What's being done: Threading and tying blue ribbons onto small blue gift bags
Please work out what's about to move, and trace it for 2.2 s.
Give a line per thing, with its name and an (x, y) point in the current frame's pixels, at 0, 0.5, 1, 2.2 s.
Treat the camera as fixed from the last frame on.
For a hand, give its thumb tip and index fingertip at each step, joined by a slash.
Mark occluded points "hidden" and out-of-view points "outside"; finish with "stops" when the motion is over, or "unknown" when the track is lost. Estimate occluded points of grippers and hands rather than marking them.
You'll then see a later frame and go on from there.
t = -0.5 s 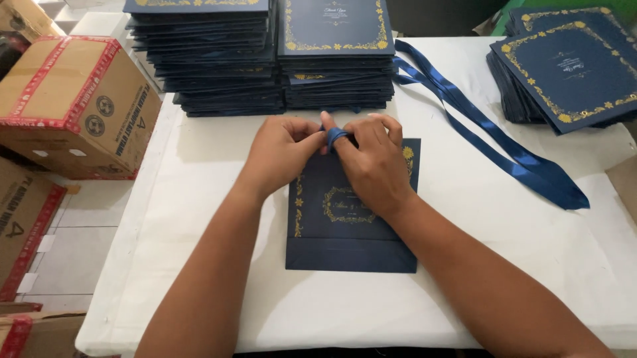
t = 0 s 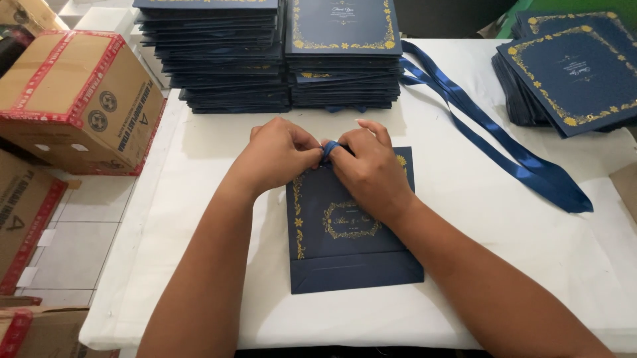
short blue satin ribbon handle: (329, 150) (332, 140) (333, 140) (346, 135)
left hand: (319, 157)/(323, 162) (328, 151)/(321, 81) (328, 148)/(324, 77) (341, 143)/(339, 88)
right hand: (334, 150)/(331, 152) (335, 151)/(338, 156) (340, 150)/(340, 156) (347, 136)/(346, 131)

